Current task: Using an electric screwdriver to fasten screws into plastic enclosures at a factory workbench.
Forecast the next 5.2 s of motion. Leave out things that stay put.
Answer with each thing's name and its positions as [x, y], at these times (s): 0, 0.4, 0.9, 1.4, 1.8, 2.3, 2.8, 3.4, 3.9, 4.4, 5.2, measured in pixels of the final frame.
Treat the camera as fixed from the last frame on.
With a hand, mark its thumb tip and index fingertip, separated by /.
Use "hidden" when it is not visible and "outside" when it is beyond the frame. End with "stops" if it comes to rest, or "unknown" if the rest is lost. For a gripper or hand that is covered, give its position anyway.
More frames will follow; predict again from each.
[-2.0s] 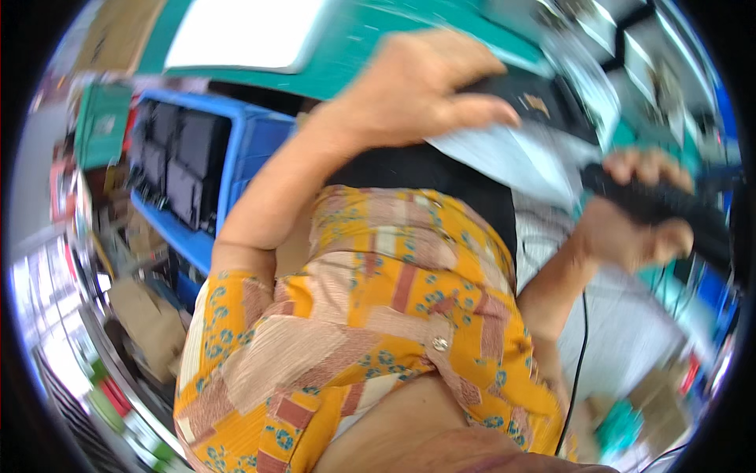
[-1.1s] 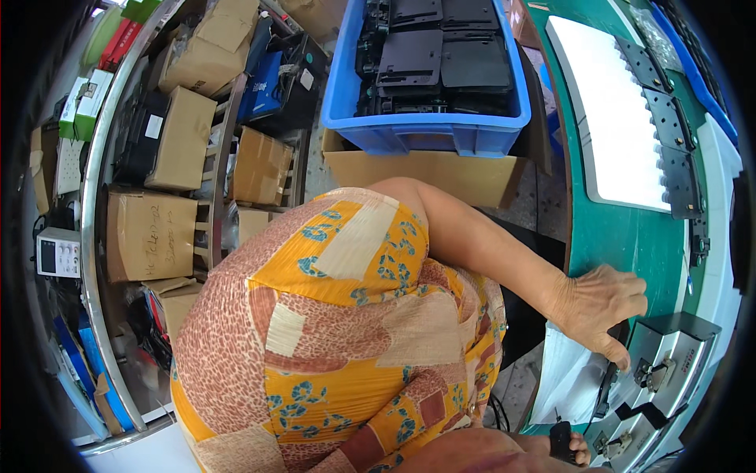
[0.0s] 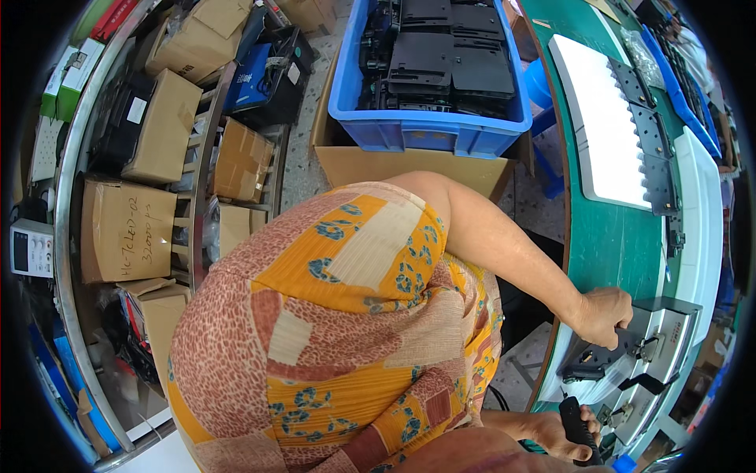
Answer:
black electric screwdriver: [579, 433] [579, 436] [582, 424] [581, 426] [580, 428] [579, 457] [573, 454] [572, 452] [581, 430] [574, 453] [572, 463]
black plastic enclosure: [594, 352] [617, 254] [372, 11] [393, 30] [391, 31] hidden hidden hidden hidden hidden hidden
black plastic enclosure: [658, 186] [658, 186] [658, 186] [658, 186] [658, 186] [658, 186] [665, 193] [660, 181] [666, 188] [665, 242] [587, 348]
left hand: [605, 341]/[608, 330] [629, 228]/[622, 219] outside outside outside [581, 90]/[586, 88] [657, 212]/[662, 157] [653, 214]/[648, 176] [664, 221]/[660, 184] [631, 271]/[651, 199] [567, 319]/[616, 336]
right hand: [588, 455]/[598, 429] [588, 456]/[597, 428] [602, 447]/[608, 420] [605, 448]/[609, 425] [600, 451]/[604, 431] [576, 461]/[590, 438] [566, 464]/[585, 438] [570, 467]/[590, 438] [594, 453]/[600, 428] [578, 464]/[591, 441] outside/[591, 454]

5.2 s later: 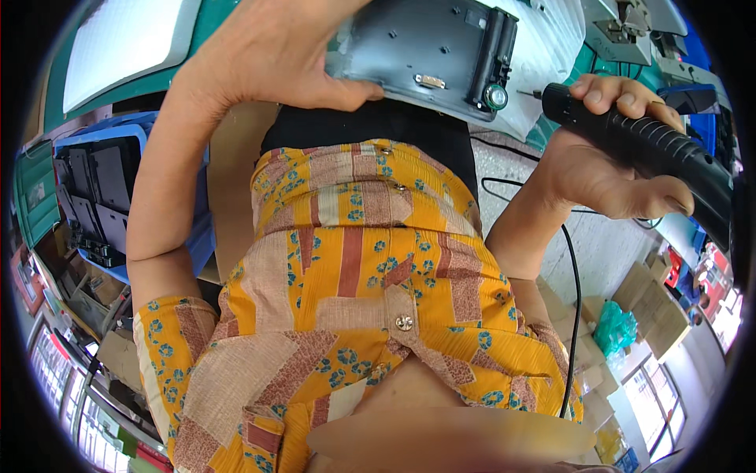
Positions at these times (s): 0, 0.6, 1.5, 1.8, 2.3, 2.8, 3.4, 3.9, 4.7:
black electric screwdriver: [661, 154] [642, 141] [640, 141] [637, 143] [642, 141] [663, 163] hidden hidden hidden
black plastic enclosure: [425, 50] [458, 51] [466, 49] [473, 48] [485, 39] [425, 29] [429, 37] [436, 42] [438, 40]
left hand: [367, 76]/outside [450, 83]/[461, 73] [459, 82]/[476, 65] [465, 96]/[479, 79] [468, 81]/[480, 74] [457, 119]/[479, 103] [466, 125]/[480, 107] [475, 126]/[487, 109] unknown
right hand: [677, 241]/[670, 116] [675, 271]/[665, 120] [676, 276]/[670, 126] [678, 277]/[671, 129] [673, 279]/[675, 127] [666, 256]/[660, 117] unknown

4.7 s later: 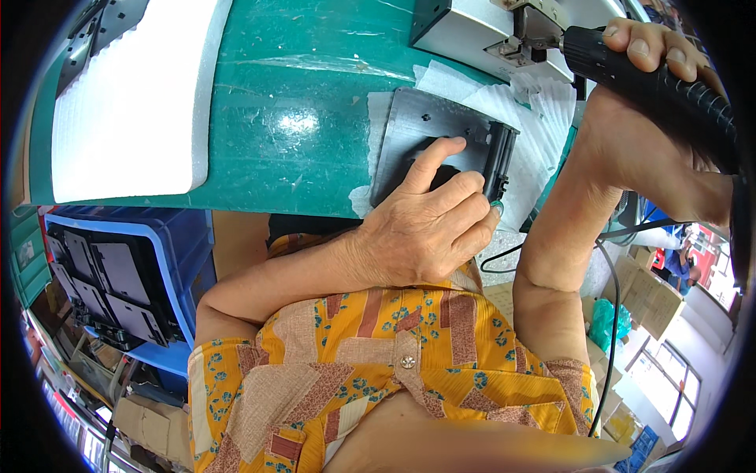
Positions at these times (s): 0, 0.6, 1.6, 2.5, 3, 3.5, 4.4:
black electric screwdriver: [679, 99] [675, 96] [634, 226] [621, 243] [622, 297] [688, 204] [688, 105]

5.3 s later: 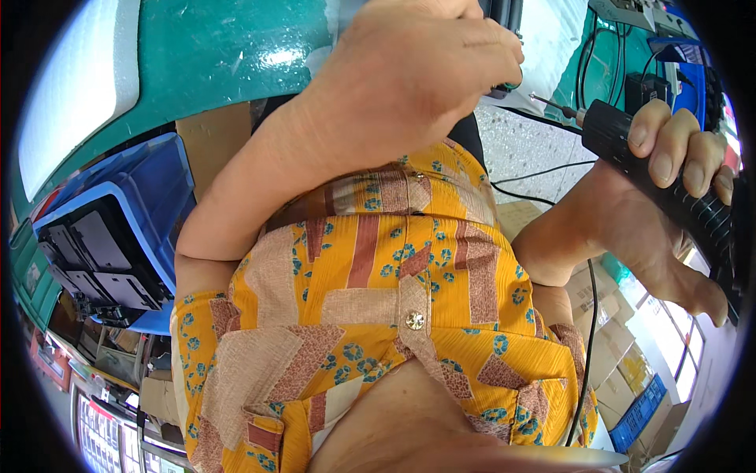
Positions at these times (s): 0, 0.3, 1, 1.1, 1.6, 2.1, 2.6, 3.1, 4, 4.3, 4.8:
black electric screwdriver: [682, 195] [666, 192] [663, 210] [662, 211] [656, 239] [657, 237] [659, 177] [643, 234] [650, 121] [644, 129] [639, 126]
black plastic enclosure: [496, 18] [501, 32] [508, 23] [508, 21] [497, 17] [500, 12] [483, 17] [491, 0] [411, 11] [408, 20] [424, 22]
left hand: [491, 79]/[515, 73] [488, 81]/[509, 73] [497, 79]/[517, 70] [498, 77]/[518, 68] [499, 98]/[509, 81] [489, 70]/[507, 67] [475, 36]/[495, 34] [481, 61]/[490, 59] [390, 48]/outside [392, 29]/outside [405, 37]/[398, 46]
right hand: [699, 338]/[723, 195] [691, 335]/[716, 188] [658, 362]/[703, 213] [655, 368]/[705, 215] [627, 388]/[693, 240] [617, 372]/[696, 225] [653, 323]/[711, 186] [601, 363]/[667, 213] [670, 216]/[662, 96] [668, 236]/[659, 111] [670, 248]/[658, 108]

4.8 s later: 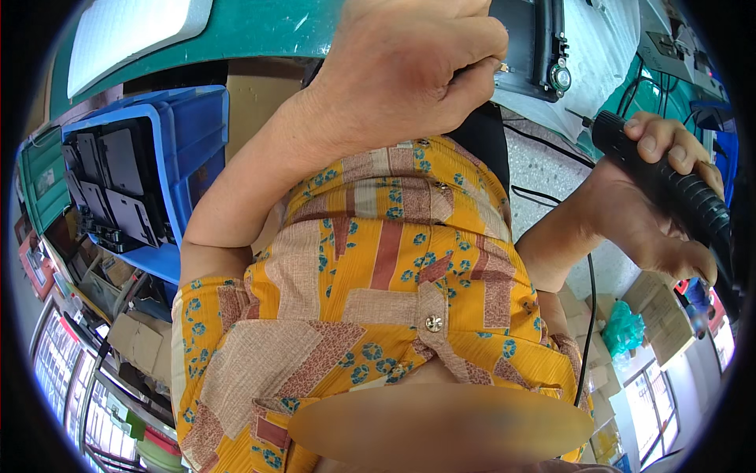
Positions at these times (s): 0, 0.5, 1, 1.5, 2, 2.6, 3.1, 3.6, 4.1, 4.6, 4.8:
black electric screwdriver: [680, 192] [683, 195] [694, 222] hidden hidden hidden [727, 207] [706, 197] [690, 160] [688, 155] [687, 154]
black plastic enclosure: [514, 41] [520, 43] [537, 36] [518, 28] [514, 26] [515, 25] [524, 35] [539, 52] [542, 48] [552, 44] [555, 40]
left hand: [492, 51]/[485, 56] [486, 63]/[477, 59] [485, 73]/[494, 69] [488, 83]/[502, 77] [483, 82]/[497, 71] [487, 76]/[496, 70] [501, 80]/[504, 73] [508, 76]/[509, 67] [508, 75]/[506, 66] [510, 75]/[507, 69] [518, 74]/[516, 67]
right hand: [684, 318]/[701, 175] [687, 327]/[704, 185] [685, 349]/[715, 209] unknown

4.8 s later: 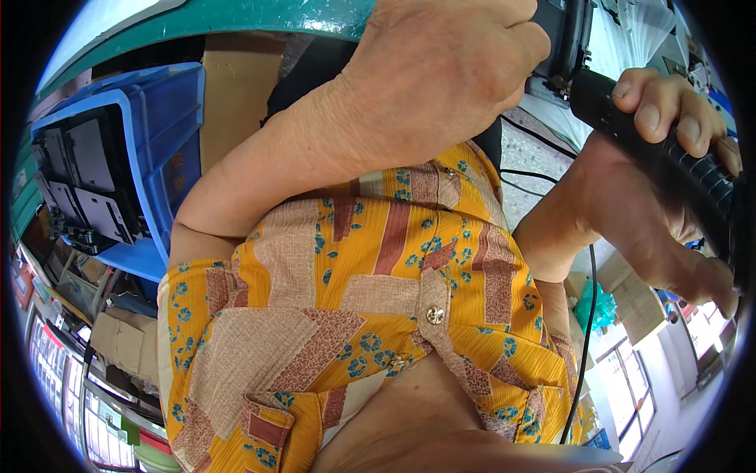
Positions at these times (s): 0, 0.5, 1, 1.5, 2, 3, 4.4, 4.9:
black electric screwdriver: [677, 158] [686, 170] [700, 210] [713, 254] hidden hidden [684, 160] [684, 155]
black plastic enclosure: [558, 33] [566, 33] [529, 12] [516, 23] [497, 15] [502, 15] [525, 34] [525, 34]
left hand: [514, 61]/[514, 55] [523, 62]/[525, 49] [506, 96]/[519, 73] [491, 81]/[506, 69] [462, 75]/[479, 62] [464, 74]/[484, 62] [475, 68]/[498, 29] [488, 70]/[499, 29]

